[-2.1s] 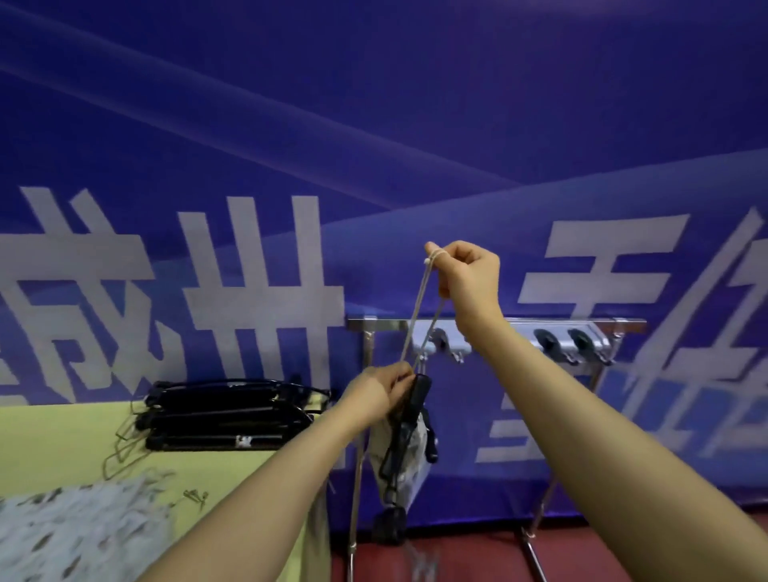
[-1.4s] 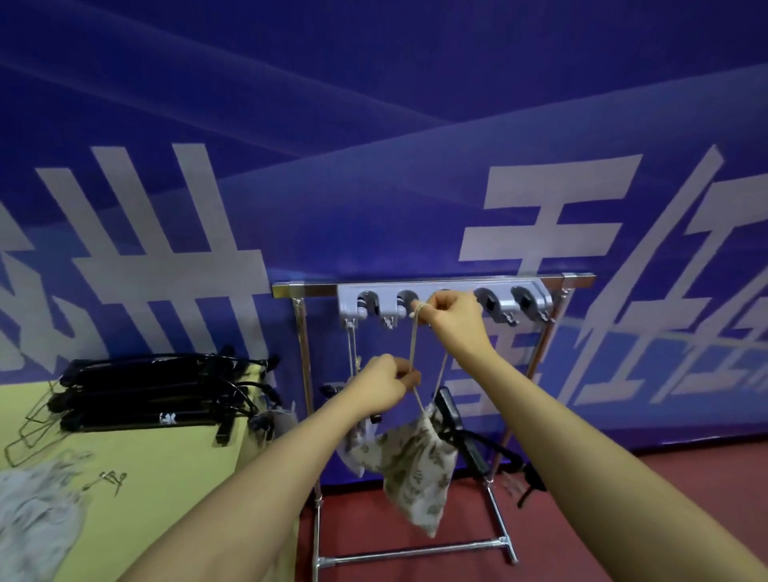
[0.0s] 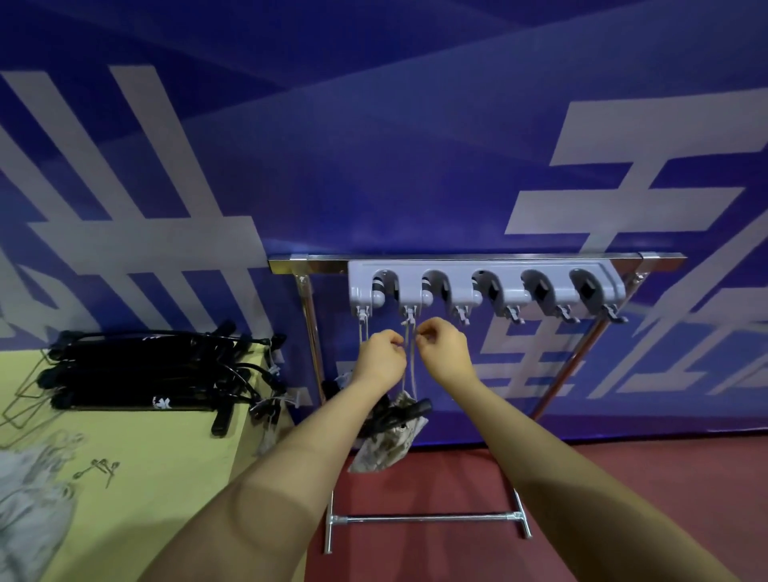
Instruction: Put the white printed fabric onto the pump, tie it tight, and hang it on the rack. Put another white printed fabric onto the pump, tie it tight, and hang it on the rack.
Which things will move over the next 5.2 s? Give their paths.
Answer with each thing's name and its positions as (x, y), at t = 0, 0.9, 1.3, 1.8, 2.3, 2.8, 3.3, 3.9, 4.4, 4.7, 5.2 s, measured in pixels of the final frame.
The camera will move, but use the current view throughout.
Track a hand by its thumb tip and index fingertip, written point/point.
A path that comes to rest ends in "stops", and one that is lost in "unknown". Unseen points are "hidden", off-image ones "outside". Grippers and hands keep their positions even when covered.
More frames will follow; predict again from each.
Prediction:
white printed drawstring bag: (386, 446) (400, 429) stops
black hand pump: (396, 416) (415, 410) stops
white printed drawstring bag: (30, 506) (30, 506) (30, 506) (7, 554) (19, 554) (7, 548) (5, 530) (11, 541) outside (2, 529) (51, 501)
small metal inflation needle: hidden hidden hidden hidden hidden hidden hidden (111, 460) (116, 457) (103, 435) hidden
left hand: (393, 344)/(402, 340) (89, 427)/(106, 426) outside (12, 519)/outside (5, 535)/(4, 508) outside outside outside outside outside outside
right hand: (421, 333)/(418, 331) (141, 412)/(132, 423) (18, 487)/(8, 496) (28, 505)/(56, 465) (38, 511)/(41, 505) outside outside (134, 459)/(120, 454) (128, 457)/(123, 464) (96, 431)/(88, 434) outside

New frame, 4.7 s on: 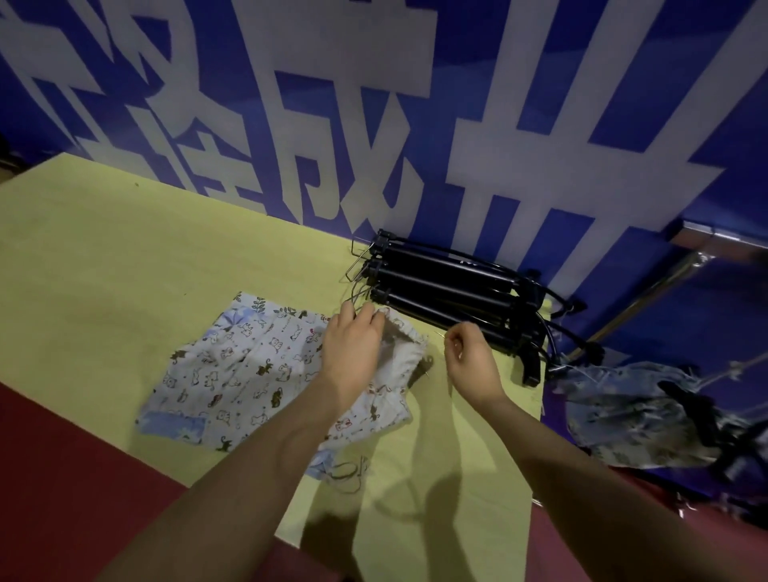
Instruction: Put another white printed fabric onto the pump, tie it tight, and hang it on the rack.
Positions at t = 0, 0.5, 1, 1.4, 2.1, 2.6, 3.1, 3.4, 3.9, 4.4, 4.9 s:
white printed drawstring bag: (306, 378) (335, 383) (330, 383) (347, 376) (358, 350) (357, 353) (333, 375) (326, 389) (324, 393) (310, 396) (305, 392)
black hand pump: (454, 262) (454, 262) (454, 262) (454, 262) (454, 265) (455, 244) (468, 242) (452, 280) (461, 322) (434, 364) (425, 348)
left hand: (372, 334)/(380, 306) (348, 318)/(374, 273) (337, 318)/(346, 261) (347, 309)/(359, 271) (374, 273)/(380, 250) (366, 275)/(372, 249) (346, 289)/(339, 231) (353, 306)/(371, 238) (327, 308)/(341, 248) (306, 303)/(326, 275) (299, 292)/(325, 270)
right hand: (449, 342)/(445, 343) (387, 330)/(388, 330) (377, 308)/(371, 274) (392, 297)/(392, 292) (453, 277)/(454, 250) (448, 261)/(456, 234) (458, 265)/(473, 240) (441, 299)/(455, 270) (436, 339)/(447, 306) (432, 398)/(424, 354) (427, 370)/(420, 329)

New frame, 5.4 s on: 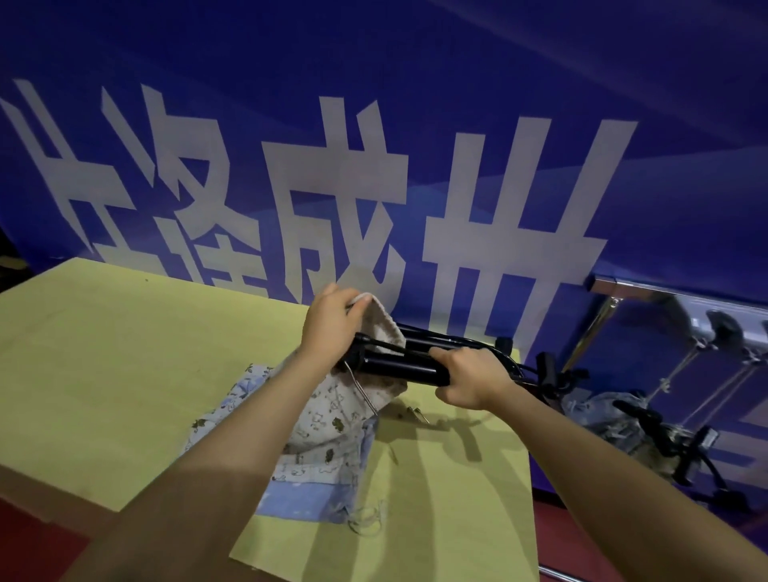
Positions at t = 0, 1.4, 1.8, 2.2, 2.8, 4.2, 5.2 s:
white printed drawstring bag: (336, 402) (332, 405) (323, 426) (324, 430) (336, 427) (323, 427) (360, 408)
black hand pump: (432, 370) (420, 289) (374, 256) (355, 259) (354, 265) (331, 331) (344, 314)
left hand: (366, 293)/(365, 303) (385, 318)/(363, 299) (358, 312)/(337, 309) (349, 321)/(326, 325) (347, 325)/(323, 329) (367, 336)/(346, 301) (352, 313)/(355, 291)
right hand: (440, 383)/(432, 362) (409, 343)/(405, 320) (358, 392)/(353, 375) (371, 376)/(369, 369) (395, 346)/(389, 333) (338, 372)/(349, 344) (392, 317)/(390, 329)

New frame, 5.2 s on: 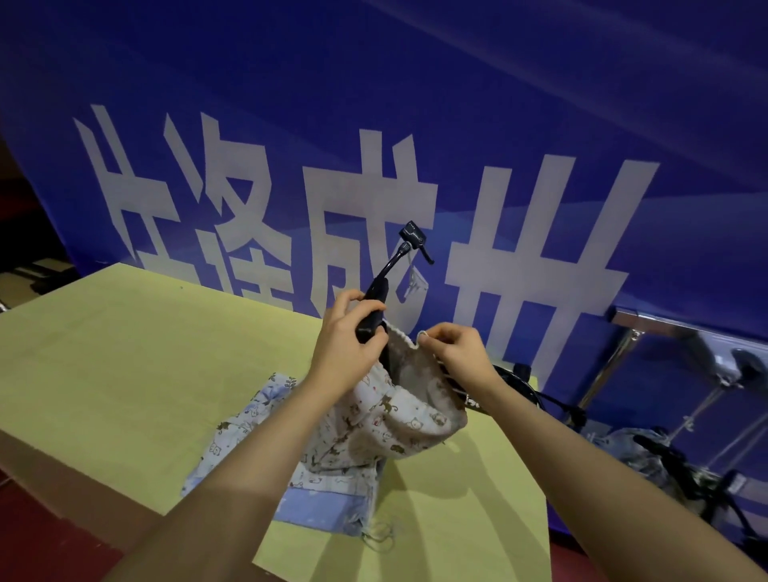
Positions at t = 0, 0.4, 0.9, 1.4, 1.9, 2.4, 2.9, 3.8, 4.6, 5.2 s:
white printed drawstring bag: (384, 418) (386, 410) (372, 416) (368, 413) (379, 423) (389, 435) (392, 443) (386, 424) (397, 430) (444, 403)
black hand pump: (374, 326) (391, 317) (391, 343) (396, 329) (402, 339) (413, 346) (414, 336) (418, 326) (426, 332) (417, 291)
left hand: (382, 327)/(385, 306) (387, 309)/(393, 288) (395, 308)/(402, 282) (395, 299)/(412, 273) (401, 322)/(401, 305) (393, 353)/(392, 348) (435, 369)/(425, 359) (394, 346)/(374, 352) (413, 322)/(420, 304) (401, 297)/(415, 266)
right hand: (418, 333)/(415, 345) (439, 306)/(437, 321) (431, 312)/(435, 305) (442, 222)/(451, 247) (434, 273)/(419, 262) (408, 324)/(406, 302) (412, 317)/(409, 295) (423, 316)/(418, 294) (457, 244)/(448, 247) (465, 222)/(443, 210)

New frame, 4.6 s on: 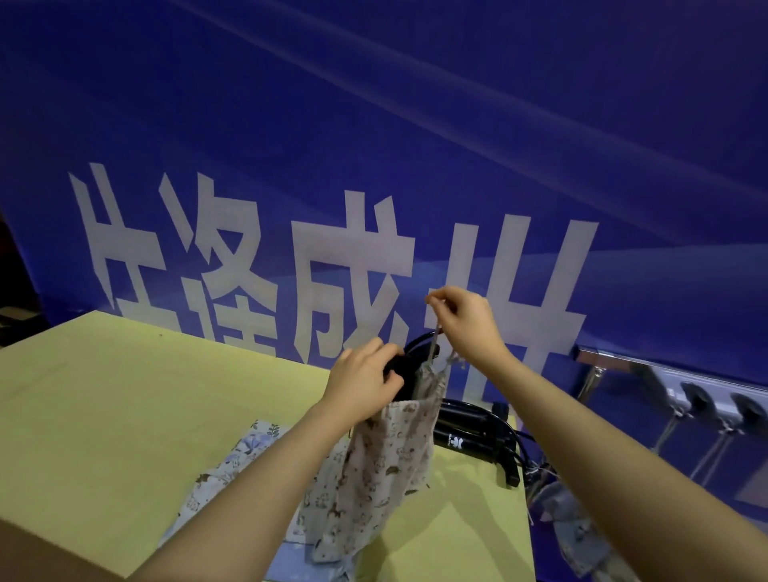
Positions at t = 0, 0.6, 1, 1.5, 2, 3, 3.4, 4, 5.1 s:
white printed drawstring bag: (384, 468) (427, 440) (398, 440) (393, 453) (390, 464) (395, 484) (467, 493) outside outside
black hand pump: (408, 372) (398, 335) (414, 338) (409, 350) (410, 349) (413, 348) (469, 350) (660, 500) outside
left hand: (396, 363)/(403, 346) (385, 340)/(397, 311) (410, 344)/(420, 319) (399, 365)/(415, 332) (439, 361)/(416, 358) (433, 367)/(417, 354) (512, 370)/(482, 366) (750, 482)/(681, 456) outside
right hand: (433, 292)/(426, 295) (439, 273)/(420, 263) (431, 268)/(442, 300) (415, 277)/(435, 292) (409, 282)/(425, 290) (445, 267)/(459, 286) (535, 262)/(553, 285) (752, 383)/outside outside

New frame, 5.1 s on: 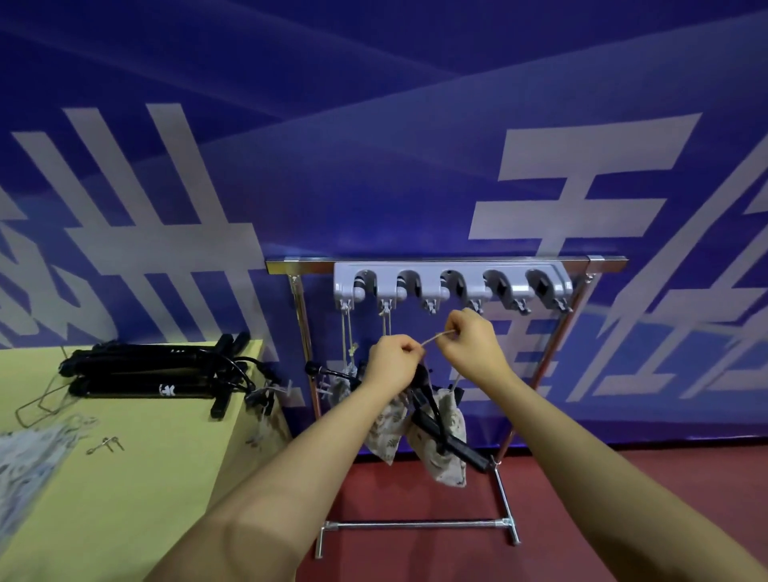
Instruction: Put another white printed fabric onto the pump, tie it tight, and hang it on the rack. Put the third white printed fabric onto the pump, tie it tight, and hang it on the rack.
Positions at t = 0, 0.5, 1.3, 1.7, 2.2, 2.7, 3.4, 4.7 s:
white printed drawstring bag: (442, 444) (433, 406) (416, 415) (416, 415) hidden hidden hidden hidden
black hand pump: (446, 434) (446, 396) (432, 403) (432, 403) hidden hidden hidden hidden
white printed drawstring bag: (26, 468) (26, 468) (26, 468) (26, 468) (26, 468) (53, 509) (26, 500) (56, 511)
left hand: (420, 350)/(425, 361) (414, 319)/(422, 329) (348, 339)/(359, 346) (174, 393)/(185, 399) outside outside outside outside
right hand: (444, 336)/(454, 339) (445, 303)/(439, 308) (390, 337)/(383, 341) (230, 376)/(220, 382) (26, 467)/(14, 475) (12, 492)/(17, 487) outside (72, 417)/(80, 410)

